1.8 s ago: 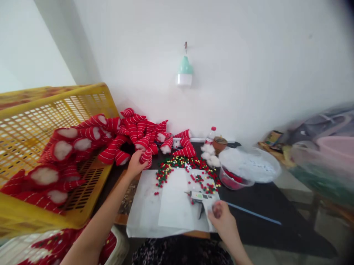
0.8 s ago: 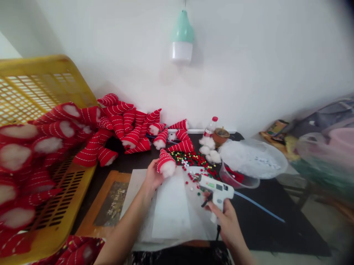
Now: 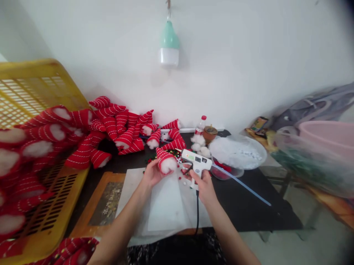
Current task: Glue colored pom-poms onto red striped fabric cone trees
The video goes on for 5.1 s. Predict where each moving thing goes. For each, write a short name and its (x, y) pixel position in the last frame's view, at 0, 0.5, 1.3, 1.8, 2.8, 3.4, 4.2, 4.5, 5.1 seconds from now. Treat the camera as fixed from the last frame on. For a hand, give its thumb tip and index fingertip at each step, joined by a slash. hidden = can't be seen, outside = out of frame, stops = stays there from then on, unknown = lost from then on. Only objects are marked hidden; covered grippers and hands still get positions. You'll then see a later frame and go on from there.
white hot glue gun: (196, 163) (198, 170) (194, 178) (193, 179) (195, 179) (199, 176) (195, 176) (195, 176) (198, 174)
left hand: (160, 159)/(164, 156) (164, 166)/(166, 162) (169, 168)/(167, 157) (169, 168)/(166, 157) (171, 168)/(167, 155) (171, 167)/(167, 156) (173, 169)/(170, 158) (172, 167)/(168, 157) (171, 167)/(167, 156)
right hand: (191, 169)/(191, 163) (194, 178)/(191, 177) (192, 186)/(191, 190) (192, 187)/(192, 192) (193, 189)/(193, 191) (195, 184)/(192, 184) (192, 185)/(192, 189) (193, 185)/(191, 183) (195, 183)/(194, 187)

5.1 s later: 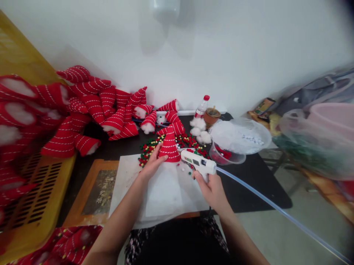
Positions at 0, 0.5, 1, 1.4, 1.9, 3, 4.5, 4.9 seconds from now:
white hot glue gun: (199, 163) (199, 164) (201, 163) (190, 165) (190, 165) (197, 163) (199, 160) (199, 161)
left hand: (168, 155)/(163, 142) (168, 155)/(164, 142) (169, 155)/(165, 143) (174, 158)/(167, 144) (174, 159)/(167, 144) (174, 159)/(167, 144) (172, 157)/(166, 144) (171, 157)/(166, 144)
right hand: (196, 173)/(194, 176) (196, 173)/(195, 178) (196, 173)/(193, 170) (187, 175)/(185, 170) (188, 175)/(185, 171) (192, 172)/(190, 173) (194, 169)/(191, 173) (194, 169)/(193, 175)

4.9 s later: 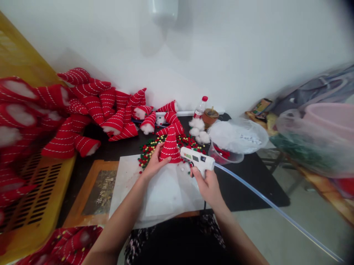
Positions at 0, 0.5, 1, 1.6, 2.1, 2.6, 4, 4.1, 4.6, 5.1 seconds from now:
white hot glue gun: (198, 160) (201, 159) (210, 161) (199, 160) (198, 161) (202, 157) (209, 156) (212, 157) (201, 184) (201, 187)
right hand: (193, 168)/(192, 174) (195, 168)/(192, 168) (203, 167)/(195, 167) (193, 169)/(191, 172) (192, 169)/(190, 169) (196, 166)/(191, 166) (201, 162)/(196, 163) (205, 163)/(200, 166) (199, 189)/(210, 200) (198, 167)/(197, 169)

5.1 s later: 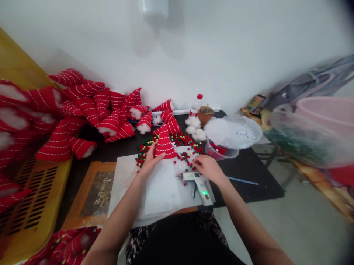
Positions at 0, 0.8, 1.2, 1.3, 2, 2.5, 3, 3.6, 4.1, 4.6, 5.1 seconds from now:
white pom-pom: hidden hidden hidden hidden hidden hidden hidden hidden hidden (179, 153) (171, 149)
right hand: (195, 164)/(194, 166) (174, 154)/(172, 154) (172, 157)/(167, 157) (176, 153)/(172, 152) (188, 157)/(184, 157) (186, 159)/(183, 160) (169, 147)/(167, 148) (186, 153)/(182, 154) (183, 159)/(179, 161) (183, 155)/(179, 154) (173, 150)/(169, 151)

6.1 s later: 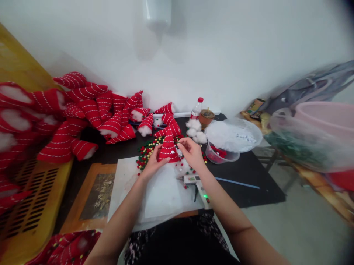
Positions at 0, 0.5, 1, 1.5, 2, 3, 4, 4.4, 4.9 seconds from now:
red striped fabric cone tree: (168, 148) (168, 148) (168, 148) (169, 148) (167, 147) (168, 149) (132, 138) (125, 154) (129, 172)
white pom-pom: (173, 152) (172, 152) (172, 152) (172, 152) (172, 151) (169, 152) (133, 138) (128, 157) (131, 176)
green pom-pom: hidden hidden hidden hidden hidden (175, 140) (124, 121) (118, 139) (122, 157)
left hand: (170, 157)/(164, 146) (169, 157)/(164, 146) (169, 157)/(163, 145) (170, 157)/(164, 146) (168, 157)/(162, 145) (166, 157)/(163, 145) (132, 145)/(127, 136) (126, 163)/(119, 154) (128, 184)/(123, 172)
right hand: (178, 145)/(177, 145) (180, 144)/(177, 142) (186, 156)/(183, 154) (185, 150)/(182, 150) (186, 151)/(184, 151) (176, 143)/(176, 141) (171, 141)/(167, 141) (153, 153)/(148, 157) (154, 157)/(152, 158)

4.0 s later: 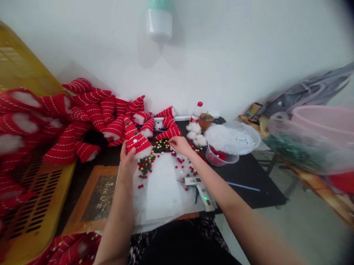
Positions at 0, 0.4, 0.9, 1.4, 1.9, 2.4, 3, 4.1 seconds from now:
red striped fabric cone tree: (134, 140) (128, 156) (131, 173) (133, 175) (133, 175) (132, 174) (134, 174) (139, 176)
white pom-pom: (136, 141) (131, 158) (133, 177) (135, 179) (136, 180) (134, 178) hidden (145, 181)
green pom-pom: (127, 124) (122, 141) (125, 159) (127, 160) (128, 159) (127, 159) hidden (138, 160)
yellow pom-pom: hidden hidden (154, 158) (141, 173) (141, 175) (141, 172) hidden hidden
yellow pom-pom: hidden hidden hidden (154, 228) (154, 228) (153, 225) (124, 185) (133, 186)
left hand: (135, 147)/(130, 139) (129, 165)/(122, 156) (130, 185)/(125, 174) (131, 188)/(127, 174) (133, 187)/(128, 174) (132, 185)/(128, 174) (142, 188)/(133, 174) (142, 188)/(133, 173)
right hand: (172, 143)/(168, 144) (155, 156)/(150, 159) (156, 159)/(154, 160) (141, 175)/(140, 175) (144, 173)/(139, 171) (159, 230)/(162, 231) (135, 188)/(127, 189) (172, 170)/(169, 174)

